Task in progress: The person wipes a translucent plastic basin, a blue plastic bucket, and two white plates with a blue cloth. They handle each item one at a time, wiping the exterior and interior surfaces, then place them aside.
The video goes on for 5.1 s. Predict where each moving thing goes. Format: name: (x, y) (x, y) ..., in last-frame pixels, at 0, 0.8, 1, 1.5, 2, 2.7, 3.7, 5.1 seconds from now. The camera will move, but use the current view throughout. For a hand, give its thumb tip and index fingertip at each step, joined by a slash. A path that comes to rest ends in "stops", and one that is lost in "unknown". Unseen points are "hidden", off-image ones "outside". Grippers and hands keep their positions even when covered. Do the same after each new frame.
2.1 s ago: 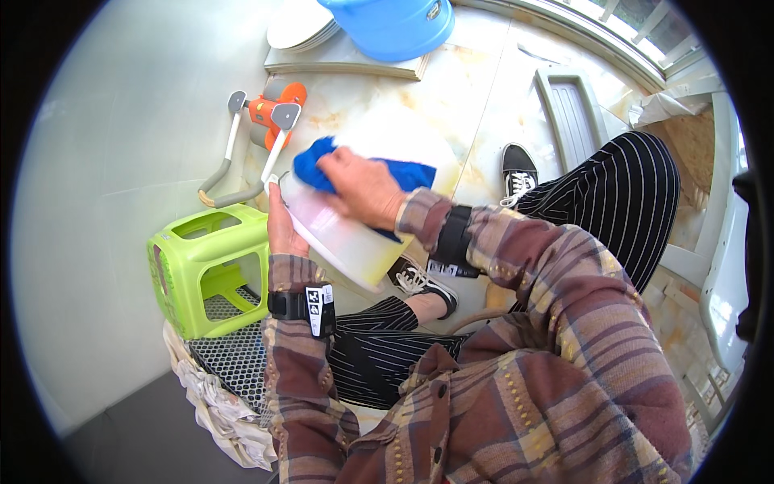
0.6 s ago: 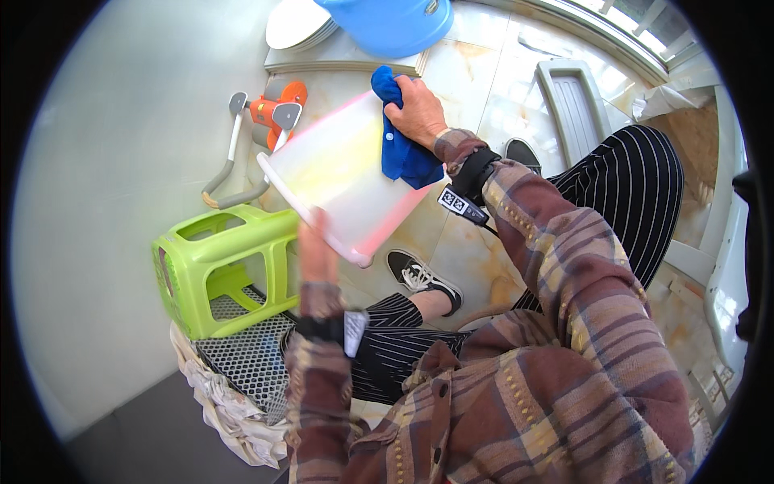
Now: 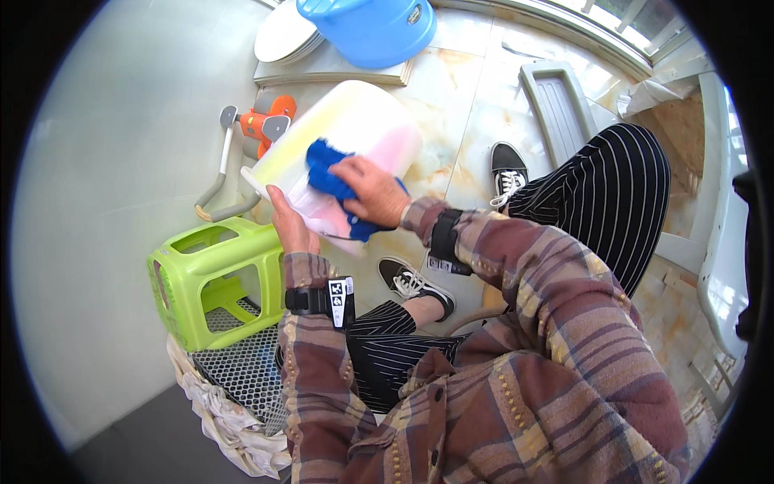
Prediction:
translucent plastic basin with pink and yellow patches: (339, 157) (341, 166) (346, 166) (312, 174) (325, 138) (498, 46) (557, 82) (532, 71)
blue cloth: (336, 181) (361, 186) (344, 213) (395, 224) (450, 283) (484, 214) (513, 233) (287, 343)
left hand: (267, 188)/(291, 175) (266, 205)/(289, 189) (265, 204)/(289, 188) (229, 231)/(253, 211) (217, 199)/(244, 174) (500, 138)/(509, 124) (554, 158)/(558, 152) (306, 356)/(232, 319)
right hand: (349, 198)/(334, 169) (360, 209)/(356, 178) (343, 247)/(326, 221) (404, 242)/(380, 241) (422, 281)/(427, 255) (457, 160)/(456, 164) (454, 279)/(442, 254) (240, 301)/(236, 302)

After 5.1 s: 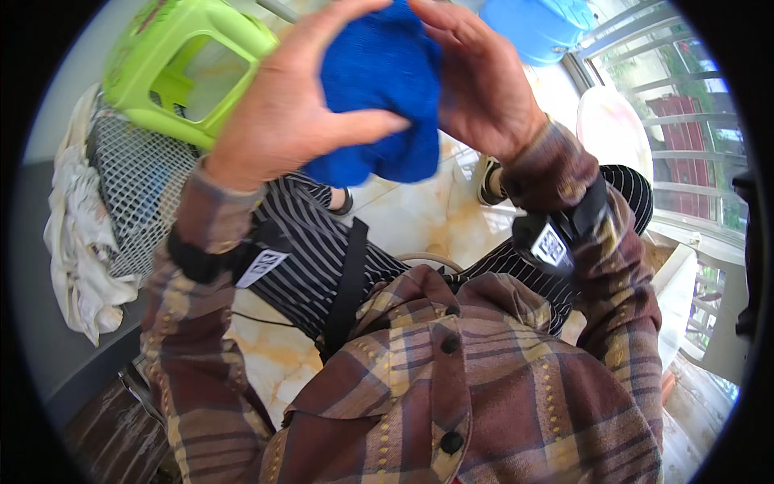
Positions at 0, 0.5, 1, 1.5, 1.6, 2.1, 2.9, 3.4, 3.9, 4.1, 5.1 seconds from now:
blue cloth: (377, 91) (307, 117) (325, 101) (321, 42) (319, 32) (318, 11) outside outside outside outside (589, 0)
small wooden stool: (426, 261) (426, 261) (384, 280) (374, 252) (375, 241) (378, 171) (393, 173) (403, 174) (428, 173) (430, 166) (479, 71)
left hand: (390, 123)/(382, 4) (267, 160)/(307, 78) (320, 129)/(321, 75) (306, 63)/(328, 25) (298, 55)/(329, 16) (306, 18)/outside unknown
right hand: (426, 5)/(374, 7) (368, 153)/(364, 173) (376, 289)/(391, 299) (372, 263)/(386, 282) (370, 251)/(384, 270) (368, 172)/(379, 197) unknown

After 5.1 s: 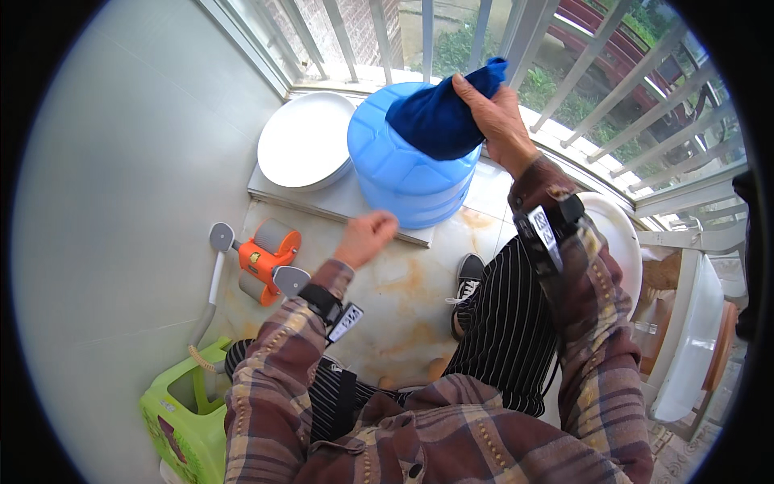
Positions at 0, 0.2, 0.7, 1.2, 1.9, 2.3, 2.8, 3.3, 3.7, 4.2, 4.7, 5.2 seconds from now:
blue cloth: (441, 117) (430, 128) (419, 120) (417, 126) (458, 139) (438, 107) (440, 172) (558, 142) (564, 132) (484, 113) (447, 461) (589, 138)
blue plastic bucket: (411, 160) (411, 160) (411, 160) (411, 160) (411, 160) (411, 160) (411, 160) (418, 159) (415, 167) (377, 210) (342, 149) (361, 205)
left hand: (393, 225)/(394, 222) (363, 157)/(371, 152) (394, 126)/(388, 115) (370, 148)/(353, 130) (377, 151)/(360, 132) (378, 153)/(360, 134) (376, 148)/(358, 125) (449, 150)/(435, 125) (390, 122)/(368, 103) (345, 235)/(285, 190) (318, 308)/(306, 272) (401, 382)/(367, 408)
right hand: (452, 74)/(456, 83) (449, 69)/(444, 80) (451, 99)/(490, 71) (397, 153)/(403, 110) (472, 151)/(466, 123) (425, 105)/(440, 86) (436, 157)/(438, 144) (600, 136)/(558, 119) (605, 126)/(565, 105) (507, 127)/(466, 56) outside/(472, 478) (608, 122)/(594, 90)

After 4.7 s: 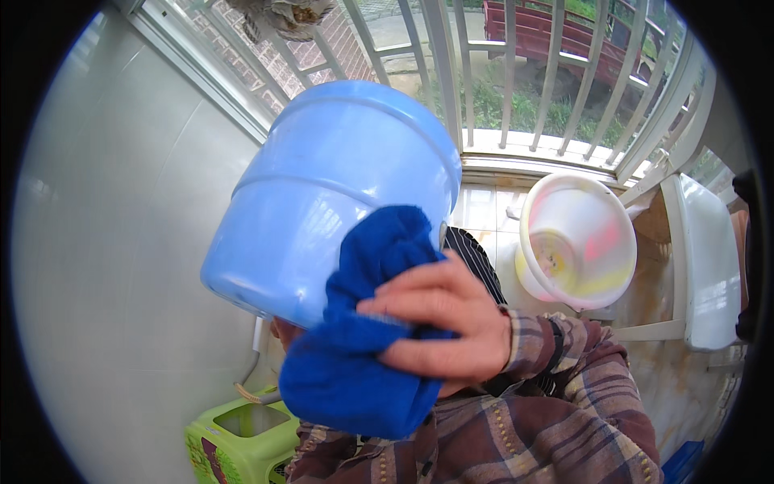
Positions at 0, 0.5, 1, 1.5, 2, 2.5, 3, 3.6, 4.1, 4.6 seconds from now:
blue cloth: (363, 324) (441, 126) (298, 167) (327, 165) (487, 185) (258, 274) (461, 164) (497, 181) (451, 227) (474, 241)
blue plastic bucket: (333, 200) (325, 233) (342, 241) (337, 241) (339, 236) (356, 257) (336, 240) (354, 252) (354, 256) (356, 259)
left hand: (326, 306)/(318, 285) (389, 349)/(345, 343) (413, 356)/(416, 347) (414, 352)/(409, 337) (407, 348)/(429, 338) (414, 355)/(435, 341) (401, 355)/(427, 338) (388, 379)/(413, 369) (388, 380)/(417, 371) (394, 381)/(421, 369)
right hand: (399, 378)/(388, 346) (439, 109)/(435, 94) (299, 173)/(300, 136) (340, 159)/(330, 122) (496, 201)/(487, 168) (263, 266)/(232, 238) (466, 173)/(460, 140) (485, 182)/(486, 161) (424, 243)/(436, 209) (444, 241)/(440, 218)

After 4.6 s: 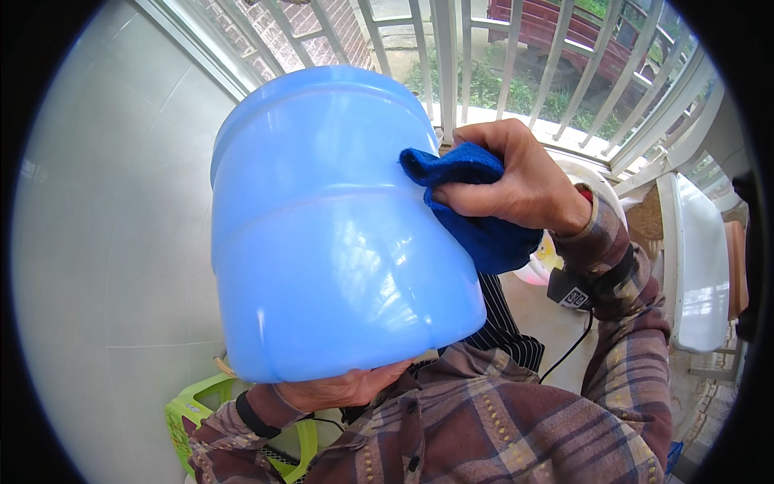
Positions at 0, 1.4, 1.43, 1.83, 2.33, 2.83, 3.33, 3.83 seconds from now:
blue cloth: (474, 206) (315, 239) (333, 238) (491, 224) (464, 215) (257, 328) (390, 280) (486, 193)
blue plastic bucket: (342, 224) (356, 231) (357, 231) (351, 227) (345, 229) (350, 238) (333, 225) (348, 225)
left hand: (378, 357)/(408, 345) (400, 359)/(417, 333) (399, 358)/(415, 333) (388, 355)/(400, 338) (401, 359)/(413, 334) (406, 340)/(432, 325) (399, 348)/(424, 321) (392, 350)/(407, 328)
right hand: (443, 203)/(437, 180) (293, 242)/(291, 192) (323, 243)/(322, 186) (469, 225)/(477, 197) (429, 225)/(447, 194) (229, 328)/(215, 319) (392, 292)/(377, 276) (467, 167)/(477, 171)

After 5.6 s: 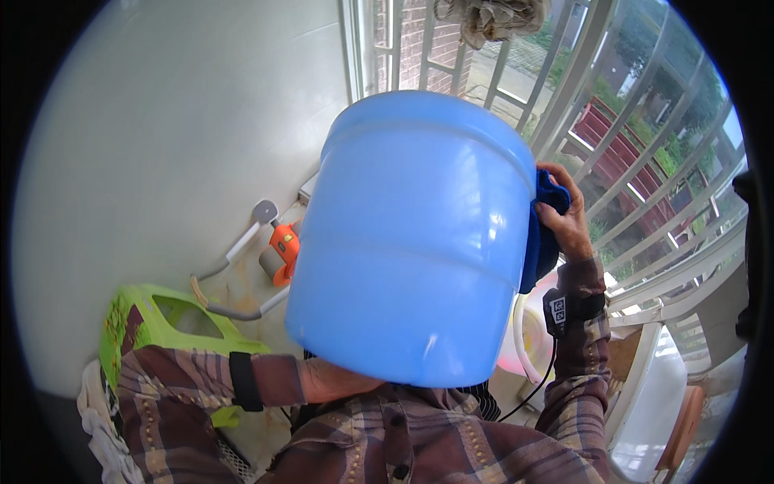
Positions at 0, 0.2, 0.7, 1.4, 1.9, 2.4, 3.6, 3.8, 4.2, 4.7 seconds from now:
blue cloth: (544, 227) (542, 229) (530, 248) (533, 245) (537, 241) (504, 247) (514, 254) (437, 266) (451, 210) (511, 230)
blue plastic bucket: (414, 240) (411, 227) (415, 209) (398, 237) (411, 230) (410, 233) (418, 258) (410, 263) (402, 259) (417, 257)
left hand: (390, 363)/(406, 341) (380, 366)/(405, 353) (294, 169)/(325, 166) (297, 136)/(306, 132) (316, 120)/(319, 131) (329, 122)/(327, 137) (417, 146)/(381, 153) (421, 152)/(377, 153) (443, 151)/(391, 142) (382, 98)/(389, 136)
right hand: (537, 207)/(532, 169) (539, 203)/(535, 169) (531, 222)/(536, 190) (478, 190)/(480, 170) (527, 233)/(533, 213) (484, 251)/(483, 228) (502, 254)/(494, 239) (447, 277)/(431, 260) (330, 322)/(339, 319) (502, 232)/(492, 206)

